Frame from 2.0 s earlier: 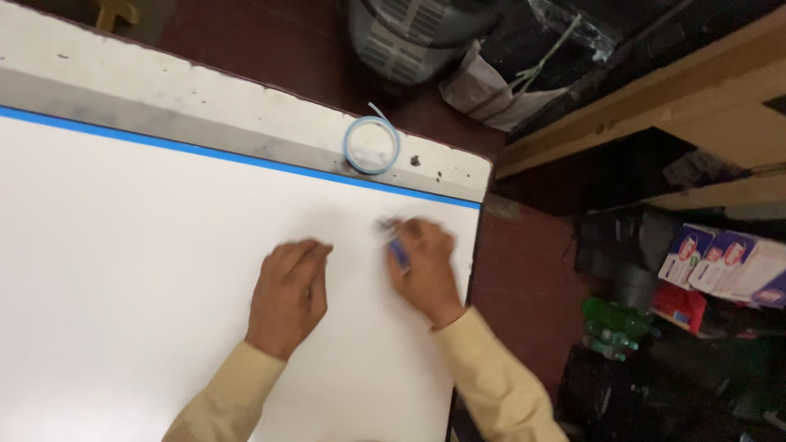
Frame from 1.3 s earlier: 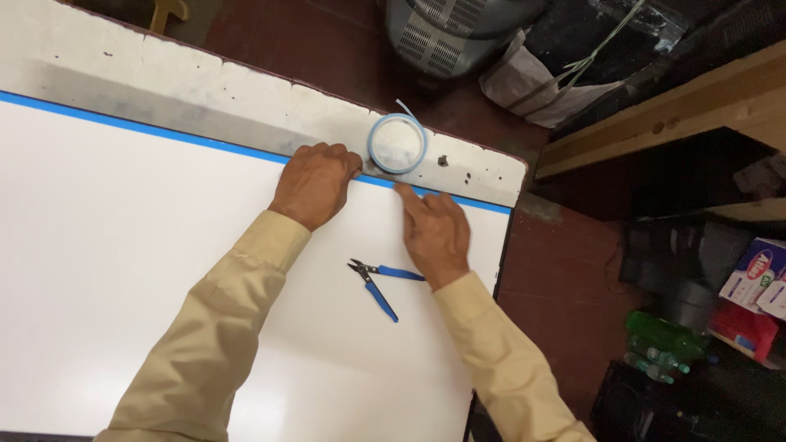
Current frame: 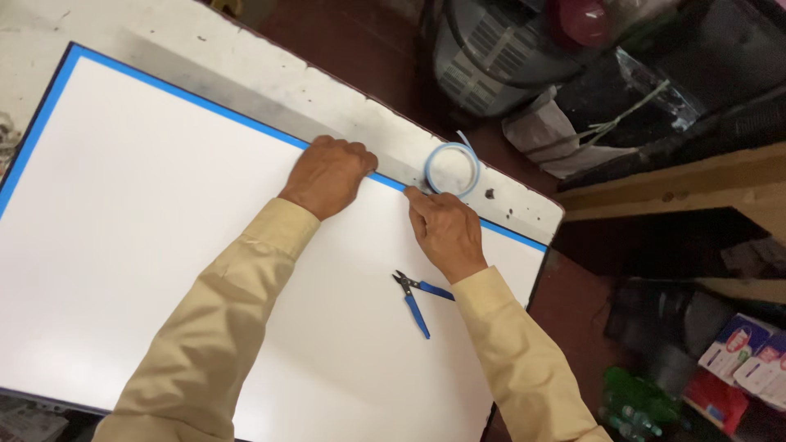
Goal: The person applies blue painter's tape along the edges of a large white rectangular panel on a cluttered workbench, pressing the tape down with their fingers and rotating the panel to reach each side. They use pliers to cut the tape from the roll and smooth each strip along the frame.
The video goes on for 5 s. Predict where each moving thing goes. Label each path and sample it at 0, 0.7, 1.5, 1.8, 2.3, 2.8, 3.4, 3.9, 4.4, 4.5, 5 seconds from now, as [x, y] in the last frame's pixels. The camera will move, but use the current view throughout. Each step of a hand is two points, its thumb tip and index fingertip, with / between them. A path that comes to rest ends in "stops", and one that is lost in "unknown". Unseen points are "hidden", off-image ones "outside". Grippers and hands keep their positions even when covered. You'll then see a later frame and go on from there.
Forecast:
left hand: [357, 167]/[366, 173] [354, 168]/[368, 170] [184, 100]/[222, 99] [197, 104]/[227, 97] [179, 88]/[201, 89] [21, 24]/[43, 21] [40, 51]/[52, 18] [66, 59]/[79, 42] unknown
right hand: [416, 206]/[410, 191] [401, 194]/[391, 181] [363, 175]/[353, 161] [292, 142]/[281, 130] [238, 113]/[222, 101] [188, 92]/[179, 80] [186, 91]/[178, 82] [420, 205]/[407, 191] [532, 263]/[520, 243] [546, 270]/[533, 249] [562, 269]/[565, 261]

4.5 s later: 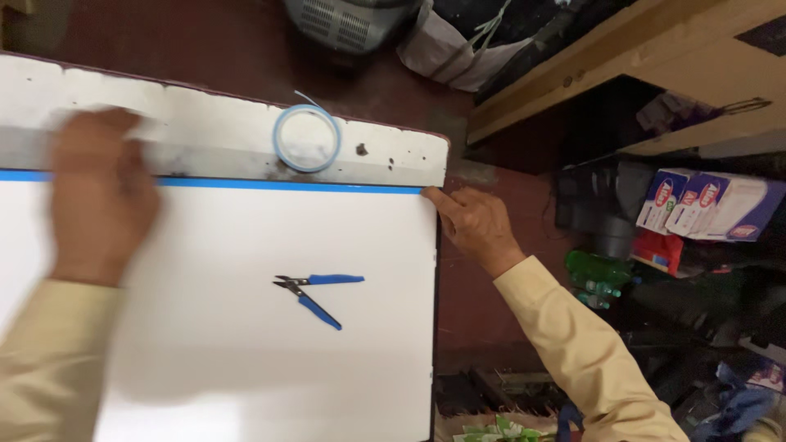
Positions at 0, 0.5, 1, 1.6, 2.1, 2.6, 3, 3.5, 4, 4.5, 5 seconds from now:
roll of blue tape: [307, 138] [307, 138] [306, 129] [437, 260] [459, 260] [455, 266] [448, 272] [432, 278] [438, 274] [440, 273] [446, 294]
left hand: [142, 157]/[145, 142] [290, 181]/[295, 165] [332, 154]/[324, 153] [425, 304]/[427, 293] [438, 232]/[444, 224] [442, 226]/[447, 228] [436, 219]/[432, 222] [429, 200]/[427, 197] [434, 196]/[431, 192] [433, 196]/[432, 191] [428, 199]/[424, 197]
right hand: [447, 207]/[426, 191] [454, 204]/[455, 195] [418, 220]/[420, 213] [440, 293]/[422, 276] [470, 296]/[455, 287] [467, 300]/[457, 285] [462, 299]/[445, 295] [435, 295]/[425, 307] [446, 279]/[437, 302] [448, 281]/[438, 301] [454, 313]/[439, 319]

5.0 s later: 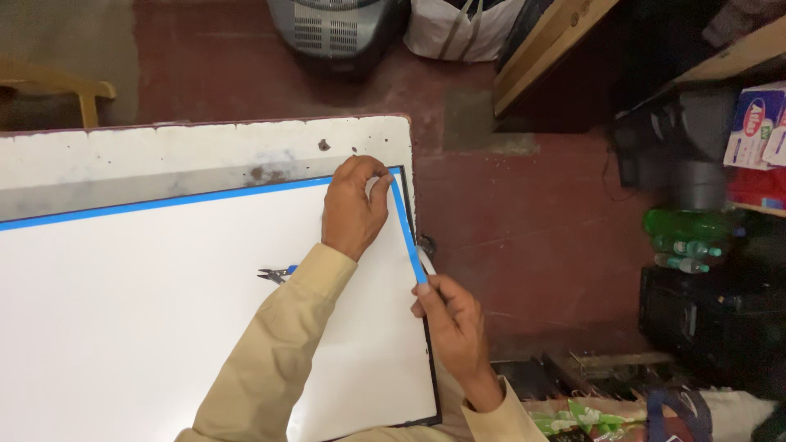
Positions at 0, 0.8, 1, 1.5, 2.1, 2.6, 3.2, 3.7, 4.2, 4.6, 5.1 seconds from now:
roll of blue tape: [421, 269] [423, 267] [419, 252] [416, 243] [417, 245] [422, 259] [415, 247] [414, 246] [420, 243] [422, 259] [407, 279]
left hand: [386, 178]/[382, 177] [393, 194]/[387, 197] [395, 180]/[389, 180] [399, 173]/[395, 171] [397, 176]/[393, 172] [386, 192]/[384, 194] [395, 173]/[391, 172] [395, 173]/[390, 170] [393, 171]/[389, 168] [385, 197]/[383, 202] [367, 220]/[371, 223]
right hand: [425, 286]/[415, 294] [431, 281]/[416, 284] [422, 264]/[412, 271] [413, 250]/[407, 262] [414, 253]/[410, 263] [433, 280]/[420, 277] [416, 256]/[411, 262] [412, 254]/[407, 266] [423, 257]/[416, 263] [436, 283]/[422, 268] [428, 311]/[409, 292]

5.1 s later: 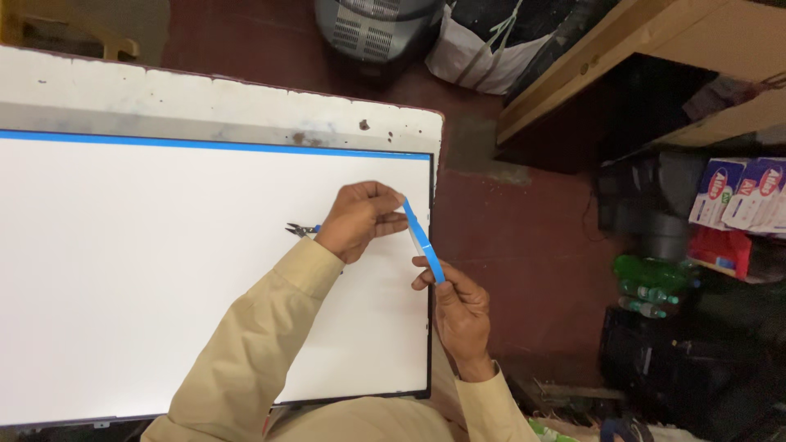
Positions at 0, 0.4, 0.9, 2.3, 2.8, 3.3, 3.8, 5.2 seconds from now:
roll of blue tape: [426, 253] [409, 265] [408, 260] [368, 278] [382, 281] [410, 253] [405, 260] [273, 341]
blue-handled cutting pliers: [307, 231] [307, 231] [307, 231] [307, 231] [307, 231] [307, 231] [307, 231] [323, 241]
left hand: [397, 196]/[399, 200] [379, 208]/[382, 209] [381, 237]/[401, 231] [375, 303]/[379, 252] [402, 291]/[391, 252] [427, 260]/[417, 226] [428, 269]/[418, 229] [281, 327]/[293, 314]
right hand: [444, 282]/[427, 264] [426, 295]/[409, 278] [424, 293]/[412, 272] [401, 238]/[390, 238] [425, 249]/[405, 253] [425, 278]/[414, 267] [446, 258]/[429, 257] [331, 254]/[334, 218]

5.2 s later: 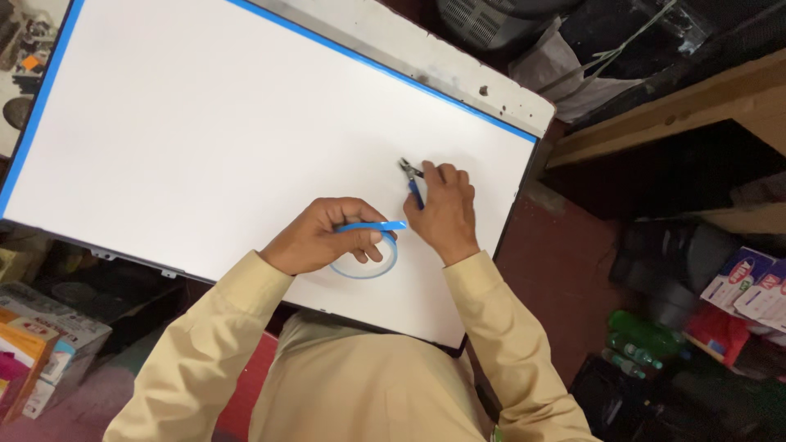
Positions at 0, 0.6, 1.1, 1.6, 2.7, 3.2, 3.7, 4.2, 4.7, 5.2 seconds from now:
roll of blue tape: [364, 249] [386, 251] [450, 231] [459, 226] [459, 241] [459, 244] [457, 248] [450, 249] stops
blue-handled cutting pliers: [415, 183] [433, 265] [489, 276] [516, 299] [481, 301] stops
left hand: [377, 238]/[387, 232] [382, 264]/[400, 253] [437, 244]/[440, 233] [467, 236]/[481, 240] [469, 254]/[478, 262] [470, 258]/[478, 265] [470, 260]/[477, 268] [466, 260]/[474, 267] stops
right hand: [413, 198]/[428, 166] [401, 279]/[415, 254] [449, 266]/[464, 259] [492, 283]/[485, 279] [459, 301]/[456, 296] [457, 302]/[460, 309] [457, 304]/[459, 316] [457, 300]/[460, 313] [456, 294]/[461, 311] [454, 300]/[452, 296]

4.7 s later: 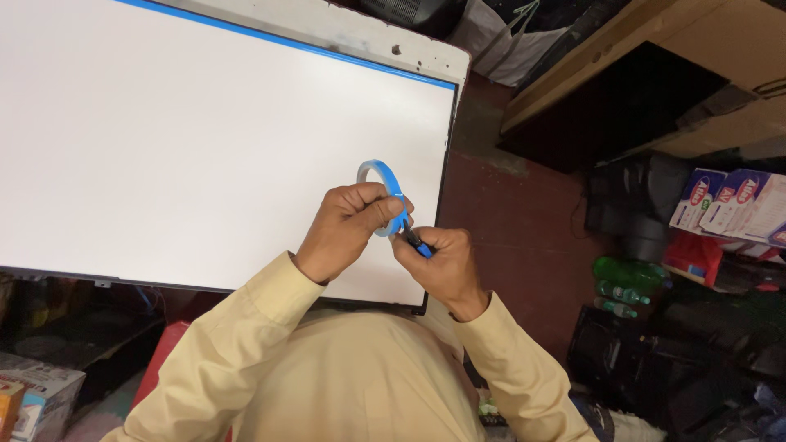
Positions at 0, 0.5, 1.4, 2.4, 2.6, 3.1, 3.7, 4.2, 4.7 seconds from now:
roll of blue tape: [382, 196] [377, 193] [373, 190] [370, 226] [369, 229] [367, 232] [369, 230] [357, 220] [350, 200]
left hand: [395, 204]/[407, 211] [389, 202]/[401, 210] [378, 189]/[394, 201] [386, 218]/[390, 236] [385, 223]/[389, 239] [385, 225]/[389, 241] [385, 222]/[386, 239] [378, 223]/[375, 238] [361, 202]/[368, 218]
right hand: [397, 239]/[407, 256] [395, 244]/[394, 242] [402, 241]/[402, 233] [398, 273]/[405, 259] [399, 276]/[405, 260] [399, 277]/[404, 263] [393, 270]/[414, 268] [391, 271]/[389, 246] [396, 253]/[393, 244]

